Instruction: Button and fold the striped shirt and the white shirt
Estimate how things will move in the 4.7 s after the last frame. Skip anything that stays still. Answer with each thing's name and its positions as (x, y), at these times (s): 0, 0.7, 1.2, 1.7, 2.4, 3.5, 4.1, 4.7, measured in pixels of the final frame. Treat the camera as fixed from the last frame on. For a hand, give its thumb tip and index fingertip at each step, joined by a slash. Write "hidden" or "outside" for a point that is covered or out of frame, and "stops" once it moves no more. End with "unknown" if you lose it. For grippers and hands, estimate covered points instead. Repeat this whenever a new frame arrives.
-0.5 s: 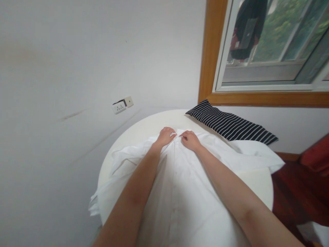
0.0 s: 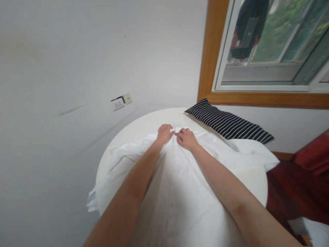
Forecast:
left hand: (173, 131)/(172, 128) (165, 148)/(166, 144) (168, 171)/(172, 164) unknown

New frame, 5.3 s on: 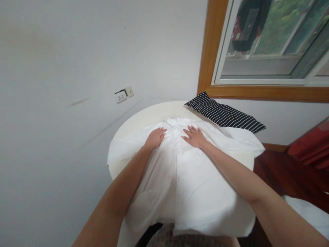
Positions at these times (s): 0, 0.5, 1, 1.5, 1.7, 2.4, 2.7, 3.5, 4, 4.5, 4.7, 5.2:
white button-up shirt: (178, 165) (179, 172) (178, 172) (178, 167) (177, 165) (178, 166) (177, 165) stops
left hand: (164, 134)/(166, 130) (174, 152)/(173, 141) (167, 132)/(166, 127) (168, 129)/(167, 123) (168, 129)/(166, 123) (169, 129)/(168, 123) (171, 128)/(175, 124) (171, 129)/(174, 124) (172, 129)/(175, 124) (173, 129)/(174, 126) (174, 129)/(175, 127) (174, 130)/(176, 126)

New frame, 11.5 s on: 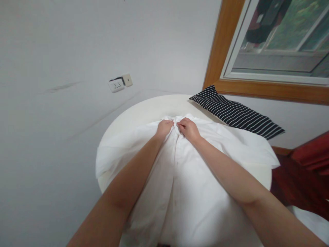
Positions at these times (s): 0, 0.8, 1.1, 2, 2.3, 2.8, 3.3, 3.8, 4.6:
white button-up shirt: (177, 166) (177, 165) (177, 164) (180, 161) stops
right hand: (180, 125)/(176, 126) (180, 126)/(176, 125) (180, 124)/(177, 124) (183, 130)/(182, 124) (183, 129)/(182, 123) (181, 126)/(181, 125) (180, 131)/(181, 130) (181, 130)/(181, 131) (178, 128)/(178, 127)

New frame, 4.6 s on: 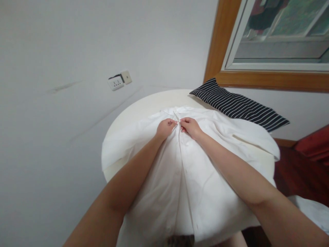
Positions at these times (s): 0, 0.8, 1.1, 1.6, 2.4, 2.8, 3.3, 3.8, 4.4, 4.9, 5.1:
left hand: (176, 123)/(176, 124) (175, 125)/(176, 124) (175, 125)/(176, 125) (174, 125)/(176, 125) (175, 125)/(176, 125) (175, 125)/(175, 125) (175, 124)/(177, 124) (175, 125)/(176, 124) (174, 125)/(176, 121) (174, 118)/(174, 114) (173, 117)/(173, 114)
right hand: (179, 123)/(179, 122) (178, 125)/(178, 124) (179, 126)/(178, 124) (180, 125)/(178, 125) (180, 126)/(179, 125) (180, 126)/(179, 125) (178, 123)/(179, 123) (179, 121)/(180, 126) (190, 122)/(190, 120) unknown

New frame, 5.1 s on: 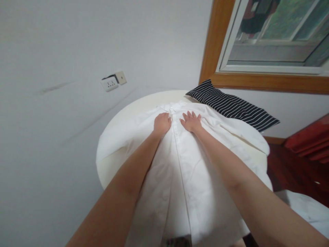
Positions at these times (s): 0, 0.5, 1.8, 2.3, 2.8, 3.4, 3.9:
left hand: (170, 119)/(170, 115) (169, 129)/(170, 123) (175, 136)/(172, 136) (175, 134)/(173, 136) (174, 134)/(173, 138) stops

